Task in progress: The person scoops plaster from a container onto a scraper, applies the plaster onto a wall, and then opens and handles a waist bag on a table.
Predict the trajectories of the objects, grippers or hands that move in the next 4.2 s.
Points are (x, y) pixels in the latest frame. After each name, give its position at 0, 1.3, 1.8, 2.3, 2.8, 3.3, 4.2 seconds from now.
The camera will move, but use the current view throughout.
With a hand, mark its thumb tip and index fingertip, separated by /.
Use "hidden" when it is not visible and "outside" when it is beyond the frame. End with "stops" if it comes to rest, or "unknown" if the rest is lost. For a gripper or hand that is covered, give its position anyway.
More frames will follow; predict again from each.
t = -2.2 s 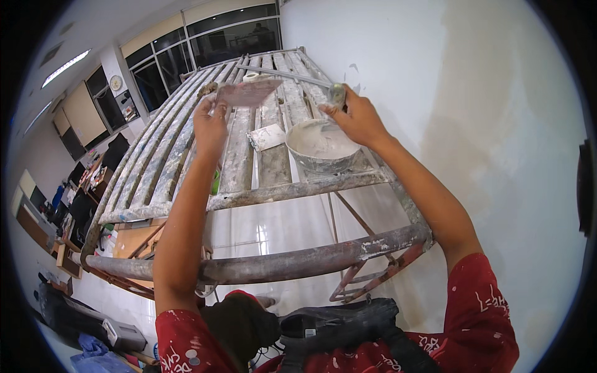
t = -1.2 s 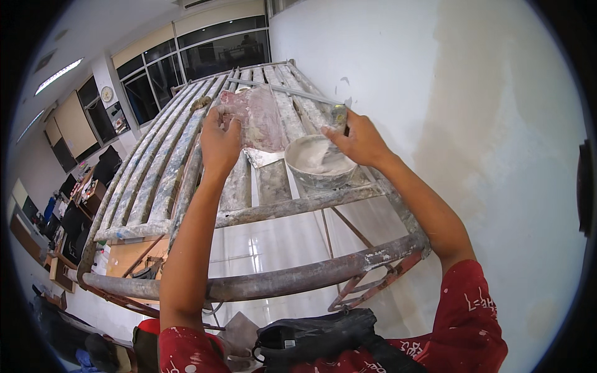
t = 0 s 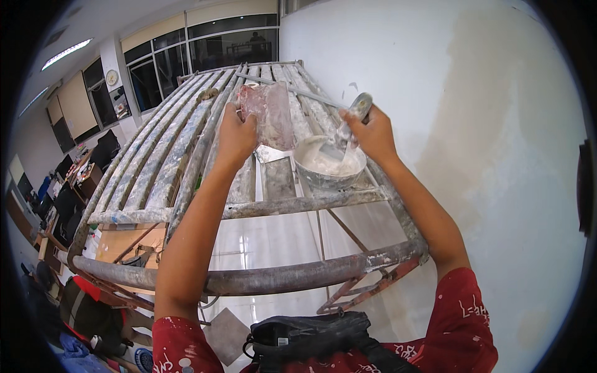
pink plastic scraper: (266, 115) (298, 133) (302, 134) (301, 137) (279, 119) (285, 136) (293, 121)
plaster-covered putty knife: (350, 126) (363, 146) (346, 145) (343, 144) (342, 140) (349, 118) (343, 111)
left hand: (252, 116)/(244, 109) (277, 134)/(292, 138) (278, 133)/(291, 138) (278, 133)/(291, 139) (250, 118)/(263, 121) (266, 128)/(273, 126) (267, 122)/(278, 118)
right hand: (343, 115)/(353, 119) (381, 123)/(379, 133) (361, 127)/(358, 137) (356, 129)/(355, 141) (363, 127)/(360, 138) (378, 112)/(373, 119) (376, 113)/(374, 110)

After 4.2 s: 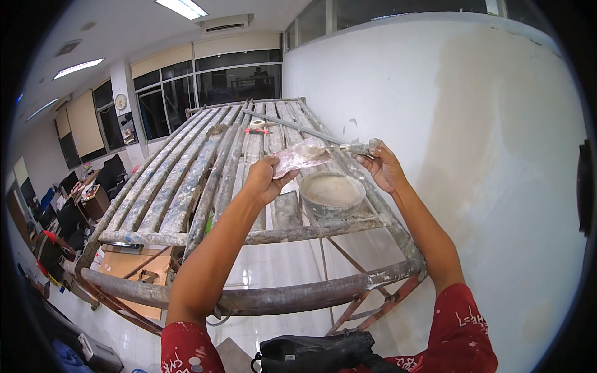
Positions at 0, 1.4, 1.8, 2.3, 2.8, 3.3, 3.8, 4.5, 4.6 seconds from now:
pink plastic scraper: (299, 158) (295, 152) (307, 167) (302, 155) (297, 151) (298, 146) (292, 145) (295, 148) (298, 148)
plaster-covered putty knife: (343, 147) (348, 154) (350, 150) (355, 164) (359, 141) (339, 158) (336, 160) (339, 166) (342, 164)
left hand: (277, 158)/(286, 155) (272, 152)/(277, 153) (287, 160)/(293, 161) (279, 153)/(286, 154) (271, 155)/(279, 154) (275, 150)/(284, 148) (267, 150)/(277, 144) (270, 155)/(269, 158) (273, 153)/(273, 157)
right hand: (373, 148)/(371, 145) (369, 160)/(364, 152) (371, 151)/(362, 161) (362, 160)/(358, 175) (371, 148)/(363, 158) (346, 168)/(340, 157) (345, 169)/(338, 162) (345, 165)/(340, 167) (349, 167)/(345, 166)

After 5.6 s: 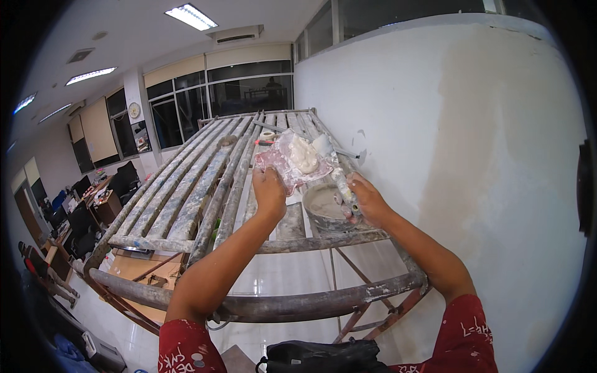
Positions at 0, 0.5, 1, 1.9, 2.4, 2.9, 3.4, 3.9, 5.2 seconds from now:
pink plastic scraper: (295, 161) (298, 162) (304, 164) (301, 167) (297, 167) (302, 161) (289, 161) (318, 169) (508, 304)
plaster-covered putty knife: (336, 170) (338, 174) (343, 172) (351, 161) (358, 158) (342, 172) (356, 188) (377, 170) (367, 205)
left hand: (272, 166)/(274, 167) (275, 166)/(276, 169) (278, 169)/(285, 170) (277, 169)/(283, 168) (277, 170)/(283, 170) (280, 166)/(288, 166) (268, 163)/(278, 161) (296, 170)/(304, 167) (438, 307)/(435, 298)
right hand: (350, 181)/(339, 187) (352, 182)/(345, 188) (353, 180)/(352, 177) (365, 174)/(365, 164) (373, 167)/(364, 169) (352, 183)/(347, 173) (376, 192)/(374, 180) (382, 172)/(382, 170) (527, 314)/(514, 301)

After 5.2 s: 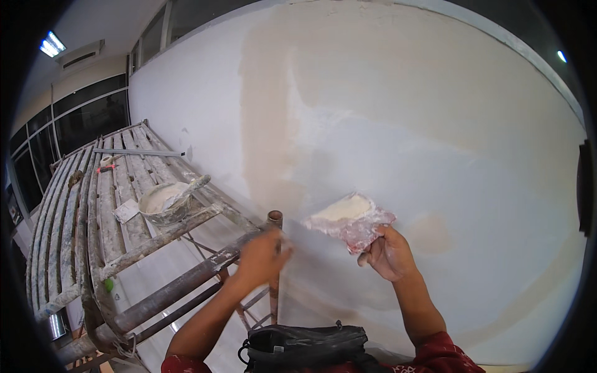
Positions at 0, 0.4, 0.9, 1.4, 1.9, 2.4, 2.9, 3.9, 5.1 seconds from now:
pink plastic scraper: (351, 222) (390, 229) (486, 267) (472, 336) (425, 365) (452, 340) (422, 349) (485, 322) (481, 318)
left hand: (289, 252)/(283, 246) (271, 229)/(251, 210) (257, 240)/(240, 223) (248, 233)/(243, 219) (256, 230)/(247, 224) (227, 222)/(217, 223) (242, 225)/(230, 225) (248, 232)/(227, 221) (246, 233)/(231, 228)
right hand: (378, 222)/(358, 217) (426, 233)/(400, 231) (497, 287)/(488, 273) (476, 344)/(472, 338) (423, 367)/(423, 362) (441, 335)/(449, 343) (423, 353)/(420, 350) (500, 323)/(494, 320) (491, 324)/(487, 320)

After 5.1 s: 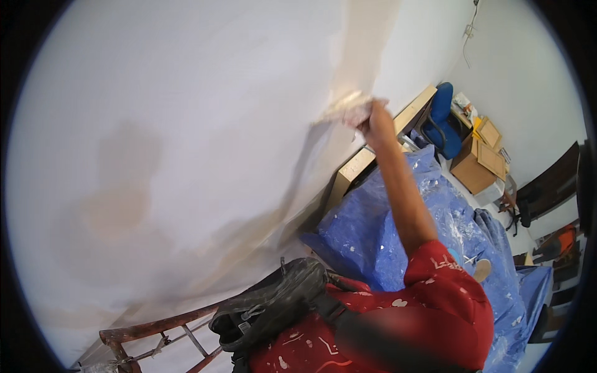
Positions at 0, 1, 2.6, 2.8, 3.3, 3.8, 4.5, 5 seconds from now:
pink plastic scraper: (347, 109) (352, 158) (358, 120) (360, 70) outside outside outside (353, 24)
left hand: (133, 360)/(132, 367) (131, 359)/(125, 364) (134, 356)/(128, 362) (133, 365)/(129, 357) (136, 361)/(124, 355) (130, 355)/(127, 362) (130, 358)/(124, 359) (132, 358)/(129, 363)
right hand: (368, 103)/(359, 104) (361, 154)/(354, 153) (374, 112)/(363, 111) (377, 55)/(371, 55) outside (373, 4)/outside outside (347, 60)/(352, 23)

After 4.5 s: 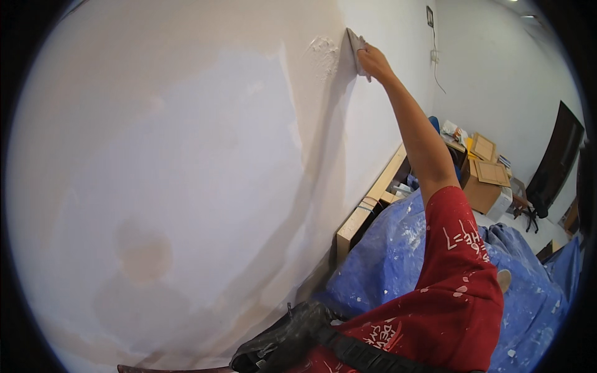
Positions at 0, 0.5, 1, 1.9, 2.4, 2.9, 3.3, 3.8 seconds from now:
pink plastic scraper: (357, 51) (309, 109) (343, 208) (350, 197) (355, 191) (337, 214) (324, 118) hidden
right hand: (361, 52)/(357, 43) (312, 141)/(307, 109) (348, 201)/(344, 198) outside (374, 178)/(362, 186) (344, 208)/(339, 208) (338, 101)/(335, 101) (372, 8)/(355, 11)

